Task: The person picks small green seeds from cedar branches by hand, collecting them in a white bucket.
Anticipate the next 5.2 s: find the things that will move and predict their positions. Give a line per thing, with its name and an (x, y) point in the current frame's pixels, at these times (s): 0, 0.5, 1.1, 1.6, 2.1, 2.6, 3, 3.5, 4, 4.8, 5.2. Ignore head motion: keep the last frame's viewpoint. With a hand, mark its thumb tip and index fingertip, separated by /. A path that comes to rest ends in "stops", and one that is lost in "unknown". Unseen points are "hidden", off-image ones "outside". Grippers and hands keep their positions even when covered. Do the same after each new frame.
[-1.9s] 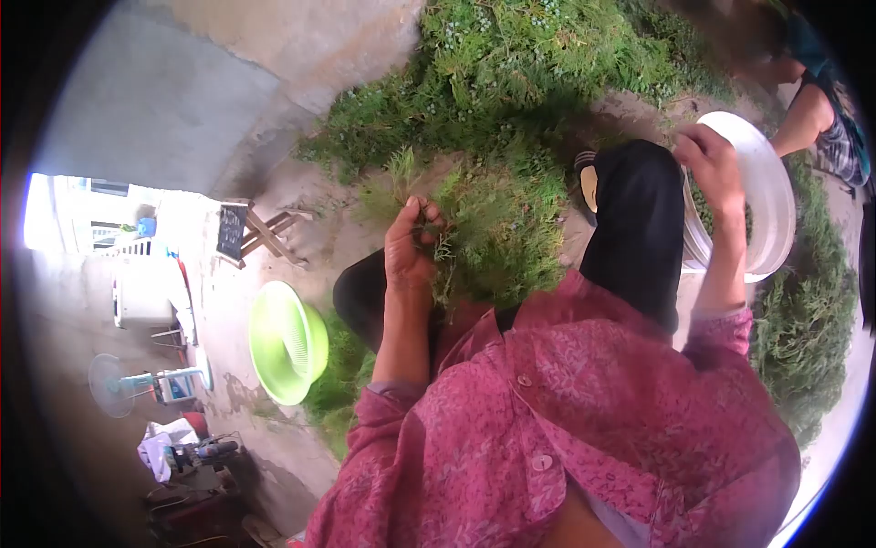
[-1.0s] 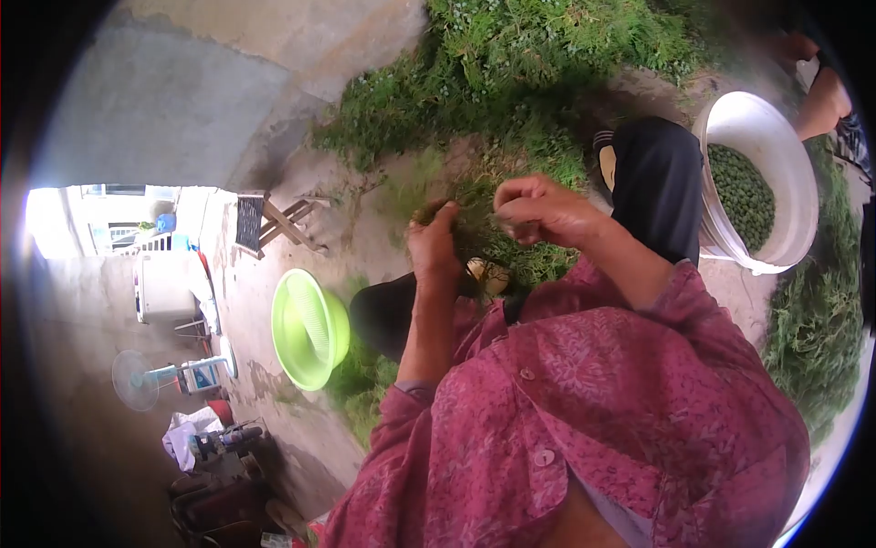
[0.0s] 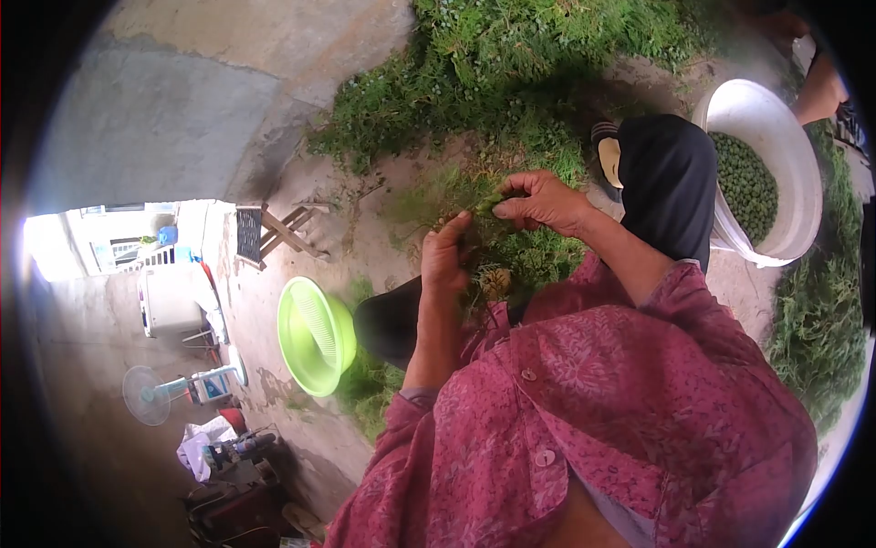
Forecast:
feathery green cedar sprig: (458, 208) (473, 210) (458, 213) (453, 209) (491, 206) (477, 207) (462, 218) (465, 216) (477, 214) (468, 210) (470, 210)
left hand: (463, 213)/(462, 220) (481, 219)/(474, 222) (466, 220)/(457, 224) (458, 213)/(450, 216) (515, 220)/(500, 201) (493, 221)/(480, 205) (461, 221)/(458, 218) (468, 217)/(466, 223) (495, 219)/(487, 220) (474, 216)/(468, 223) (475, 212)/(468, 223)
right hand: (498, 209)/(495, 202) (509, 205)/(505, 203) (523, 163)/(509, 175) (529, 151)/(500, 192) (513, 179)/(488, 198) (507, 216)/(504, 215) (518, 190)/(512, 185) (505, 212)/(500, 199) (508, 205)/(505, 200) (518, 178)/(515, 179) (502, 206)/(496, 201)

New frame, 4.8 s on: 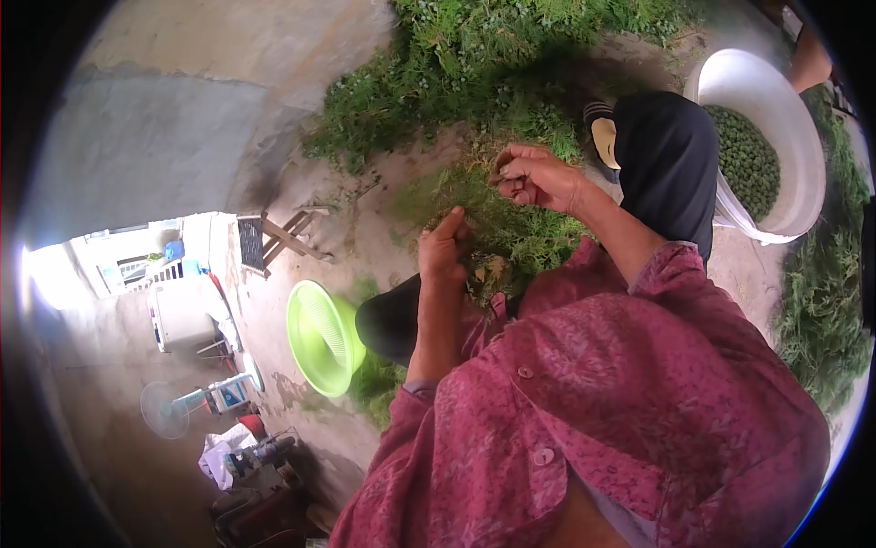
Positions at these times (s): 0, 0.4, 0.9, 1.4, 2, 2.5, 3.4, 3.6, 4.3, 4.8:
feathery green cedar sprig: (454, 205) (456, 205) (467, 198) (466, 193) (473, 199) (445, 209) (481, 192) (486, 190) (462, 204) (466, 208)
left hand: (462, 210)/(456, 219) (462, 207)/(456, 218) (472, 202)/(466, 211) (477, 202)/(473, 203) (483, 213)/(478, 210) (449, 209)/(442, 218) (495, 215)/(473, 189) (494, 212)/(476, 187) (478, 221)/(466, 202) (474, 224)/(465, 203)
right hand: (502, 169)/(500, 169) (488, 198)/(483, 193) (489, 194)/(485, 188) (493, 199)/(489, 198) (494, 203)/(487, 197) (504, 160)/(494, 179) (504, 160)/(481, 190) (499, 164)/(478, 188) (489, 205)/(487, 208) (508, 183)/(504, 175)

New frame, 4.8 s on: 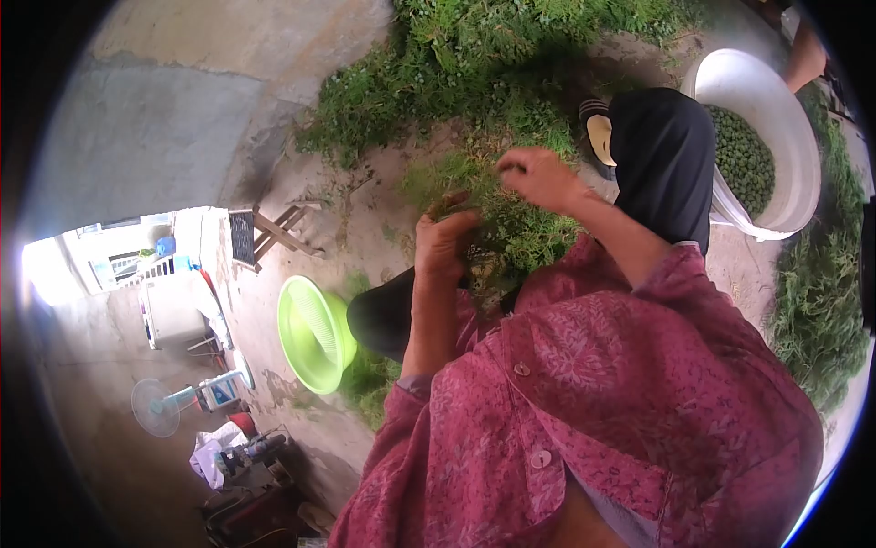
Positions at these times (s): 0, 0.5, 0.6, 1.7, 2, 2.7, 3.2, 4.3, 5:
feathery green cedar sprig: (463, 199) (434, 205) (435, 202) (467, 207) (474, 216) (463, 215) (448, 215) (445, 211) (445, 207)
left hand: (470, 214)/(462, 194) (418, 212)/(413, 192) (418, 209)/(415, 188) (449, 210)/(454, 200) (475, 226)/(480, 221) (473, 224)/(471, 224) (464, 232)/(463, 229) (459, 228)/(458, 226) (463, 225)/(461, 220)
right hand: (506, 174)/(501, 166) (731, 106)/(732, 89) (661, 113)/(656, 99) (502, 204)/(495, 193) (502, 204)/(497, 192) (505, 212)/(495, 199) (519, 185)/(514, 179) (507, 191)/(501, 189) (509, 192)/(503, 189)

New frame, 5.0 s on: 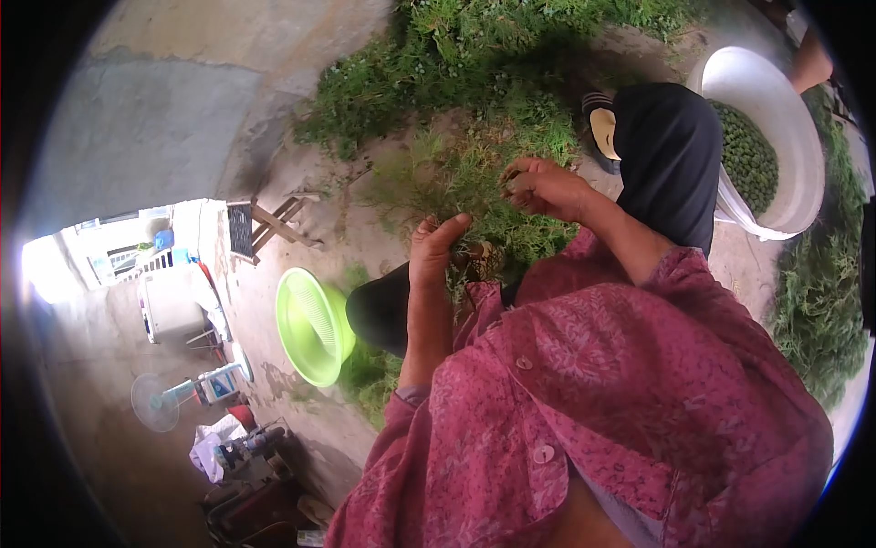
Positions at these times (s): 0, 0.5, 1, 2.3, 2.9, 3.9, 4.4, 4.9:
feathery green cedar sprig: (446, 200) (459, 198) (468, 200) (476, 193) (393, 231) (452, 180) (419, 199) (425, 208)
left hand: (465, 219)/(462, 214) (477, 211)/(479, 216) (478, 212)/(481, 220) (498, 224)/(500, 221) (406, 246)/(402, 257) (486, 206)/(469, 189) (461, 217)/(452, 200) (443, 220)/(435, 212)
right hand: (511, 185)/(505, 182) (501, 203)/(484, 191) (499, 208)/(491, 199) (504, 205)/(501, 209) (523, 145)/(510, 168) (493, 153)/(466, 180) (498, 158)/(472, 183) (479, 203)/(475, 192)

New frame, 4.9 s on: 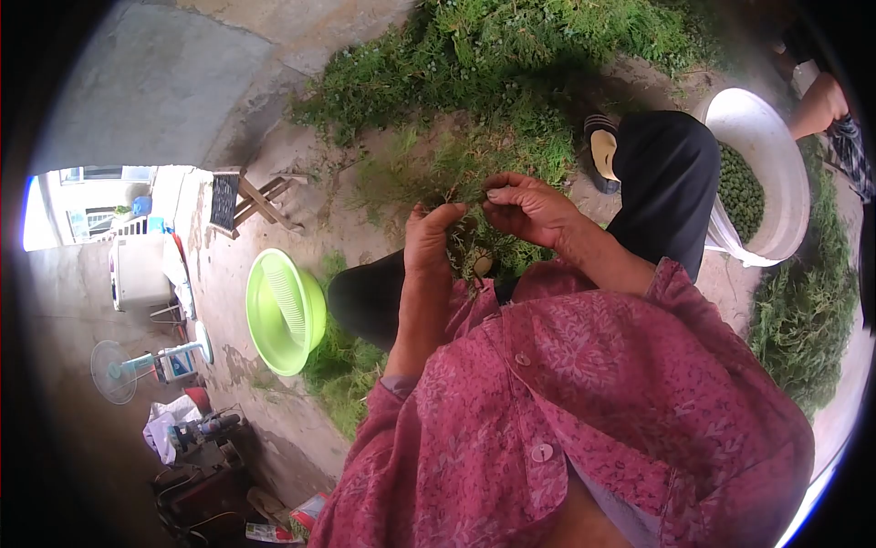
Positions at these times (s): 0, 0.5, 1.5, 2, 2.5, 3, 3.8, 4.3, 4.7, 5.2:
feathery green cedar sprig: (441, 189) (445, 187) (385, 382) (385, 382) hidden hidden hidden hidden hidden hidden
handful of green cedar seeds: hidden hidden (513, 193) (745, 127) hidden hidden hidden hidden hidden hidden
left hand: (455, 204)/(447, 197) (481, 210)/(467, 195) (354, 359)/(341, 354) (326, 298)/(304, 292) (335, 234)/(312, 223) (383, 94)/(366, 84) (338, 107)/(331, 102) (343, 102)/(341, 101) (352, 96)/(349, 95) (360, 88)/(357, 89)
right hand: (493, 193)/(489, 183) (487, 202)/(484, 196) (522, 149)/(489, 183) (749, 103)/(737, 95) (711, 86)/(714, 67) (496, 186)/(504, 183) (508, 201)/(507, 199) (539, 185)/(543, 182) (510, 225)/(525, 224) (469, 288)/(478, 286)

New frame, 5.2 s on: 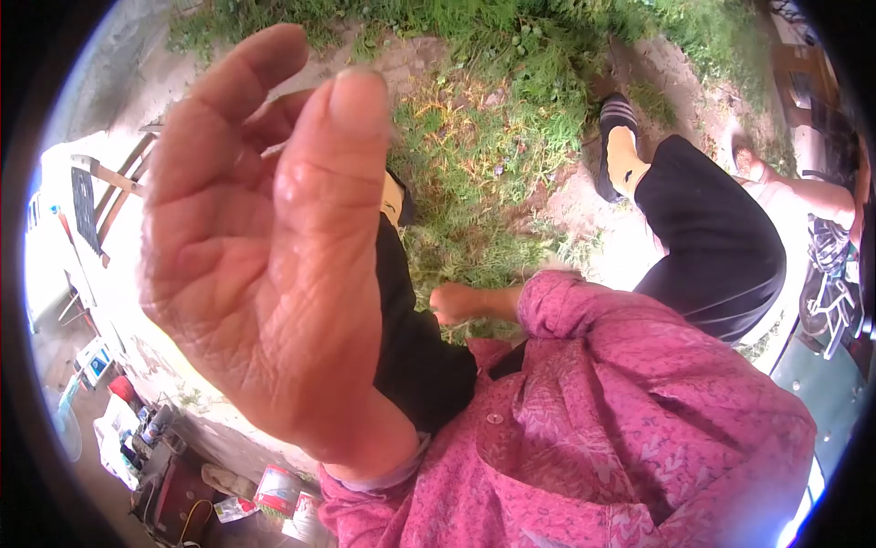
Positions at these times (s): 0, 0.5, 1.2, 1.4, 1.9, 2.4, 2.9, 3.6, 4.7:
cedar branch with forked woody stem: hidden outside outside (636, 56) hidden hidden hidden hidden hidden
handful of green cedar seeds: hidden hidden hidden hidden hidden hidden hidden (850, 198) (861, 216)
left hand: (338, 71)/(303, 51) (472, 86)/(394, 21) (512, 70)/(436, 1) (534, 54)/outside outside (755, 43)/(709, 9) (798, 56)/(771, 25) outside outside
right hand: (438, 314)/(446, 306) (549, 104)/(552, 108) (549, 95)/(555, 91) (578, 90)/(584, 84) (728, 144)/(712, 125) (796, 162)/(775, 136) (823, 109)/(796, 129) unknown

